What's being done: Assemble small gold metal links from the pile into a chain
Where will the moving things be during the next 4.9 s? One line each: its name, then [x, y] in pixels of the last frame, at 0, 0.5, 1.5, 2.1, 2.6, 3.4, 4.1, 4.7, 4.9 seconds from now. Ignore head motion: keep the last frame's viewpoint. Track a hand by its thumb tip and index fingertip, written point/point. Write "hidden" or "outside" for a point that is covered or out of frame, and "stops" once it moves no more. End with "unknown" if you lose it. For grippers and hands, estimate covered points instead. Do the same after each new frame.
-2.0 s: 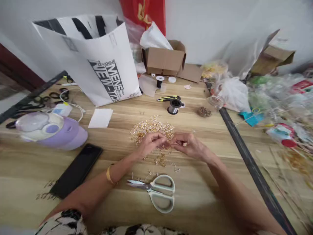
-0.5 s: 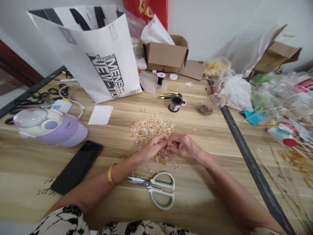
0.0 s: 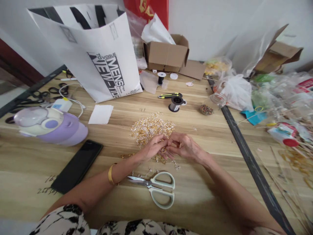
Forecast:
short gold link chain: [166, 148] [166, 148] [169, 151] [169, 147] [169, 147] [168, 146] [170, 143] [168, 145] [168, 145]
left hand: [173, 142]/[172, 144] [173, 142]/[172, 144] [169, 152]/[166, 155] [169, 147]/[169, 149] [168, 144]/[167, 147] [169, 144]/[167, 147] [169, 140]/[169, 145] [166, 143]/[164, 144] [166, 143]/[164, 145]
right hand: [170, 147]/[172, 149] [171, 147]/[171, 148] [186, 151]/[185, 152] [169, 151]/[165, 142] [169, 147]/[169, 147] stops

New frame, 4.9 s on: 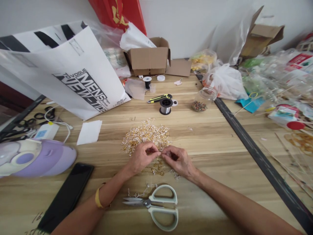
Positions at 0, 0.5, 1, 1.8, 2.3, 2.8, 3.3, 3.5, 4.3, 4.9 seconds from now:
left hand: [160, 153]/[158, 155] [160, 153]/[158, 156] [160, 154]/[158, 156] [151, 143]/[151, 144] [157, 153]/[156, 154] [154, 149]/[155, 151] [154, 148]/[155, 149] [154, 149]/[156, 149] [155, 150]/[155, 152] [151, 145]/[152, 143]
right hand: [163, 155]/[163, 157] [163, 156]/[163, 158] [163, 156]/[162, 159] [165, 152]/[165, 153] [166, 150]/[166, 151] stops

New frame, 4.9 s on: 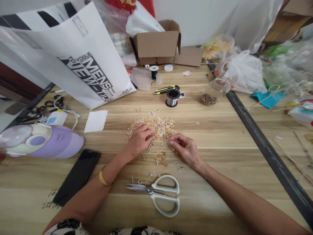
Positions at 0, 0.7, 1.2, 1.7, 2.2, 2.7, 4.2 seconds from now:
short gold link chain: [168, 142] [169, 142] [169, 142] [169, 144] [167, 142] [161, 141] [166, 136]
left hand: [155, 136]/[156, 135] [158, 140]/[158, 142] [153, 134]/[155, 134] [150, 131]/[152, 130] [153, 133]/[154, 136] [152, 133]/[155, 134] [155, 135]/[155, 137]
right hand: [170, 142]/[170, 142] [170, 142]/[169, 143] [170, 142]/[170, 143] [171, 143]/[171, 145] [168, 143]/[168, 145] [164, 141]/[163, 143] [168, 137]/[167, 138]

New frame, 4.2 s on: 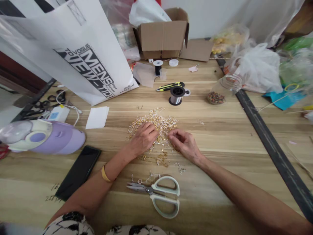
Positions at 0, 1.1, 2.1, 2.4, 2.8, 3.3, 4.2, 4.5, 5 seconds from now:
short gold link chain: [168, 136] [167, 137] [168, 136] [168, 136] [167, 137] [165, 141] stops
small gold metal link: hidden hidden [159, 133] [161, 134] [163, 137] [164, 139] stops
left hand: [157, 134]/[157, 137] [157, 135]/[157, 136] [159, 135]/[162, 135] [160, 136]/[162, 136] [163, 138]/[163, 139] [166, 140]/[164, 143] stops
right hand: [170, 137]/[169, 138] [169, 138]/[169, 139] [169, 138]/[168, 139] [169, 138]/[168, 140] [168, 139]/[167, 139] [168, 141]/[165, 141] [169, 143]/[165, 144] [169, 143]/[165, 144] [169, 141]/[168, 143]

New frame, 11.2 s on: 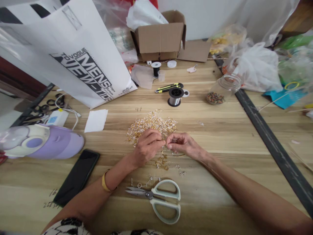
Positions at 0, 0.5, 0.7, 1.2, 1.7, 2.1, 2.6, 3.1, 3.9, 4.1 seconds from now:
short gold link chain: [165, 145] [165, 146] [165, 146] [166, 147] [166, 148] [166, 149] [166, 151] [166, 149] stops
small gold metal link: [165, 143] [165, 144] [165, 144] [165, 146] [165, 147] [164, 148] [165, 150] [166, 147] [165, 145] [165, 145]
left hand: [164, 145]/[167, 146] [162, 145]/[165, 146] [163, 146]/[165, 147] [163, 148]/[165, 150] [163, 148]/[162, 150] [163, 148]/[161, 149] [161, 151]/[165, 153] [165, 149]/[166, 151] [167, 145]/[164, 147] [167, 145]/[165, 147]
right hand: [167, 147]/[168, 147] [168, 148]/[168, 147] [168, 148]/[168, 147] [167, 149]/[168, 150] [168, 149]/[169, 150] [168, 149]/[169, 150] [169, 153]/[170, 154] [168, 149]/[168, 149] [169, 146]/[168, 146] [169, 146]/[168, 146]

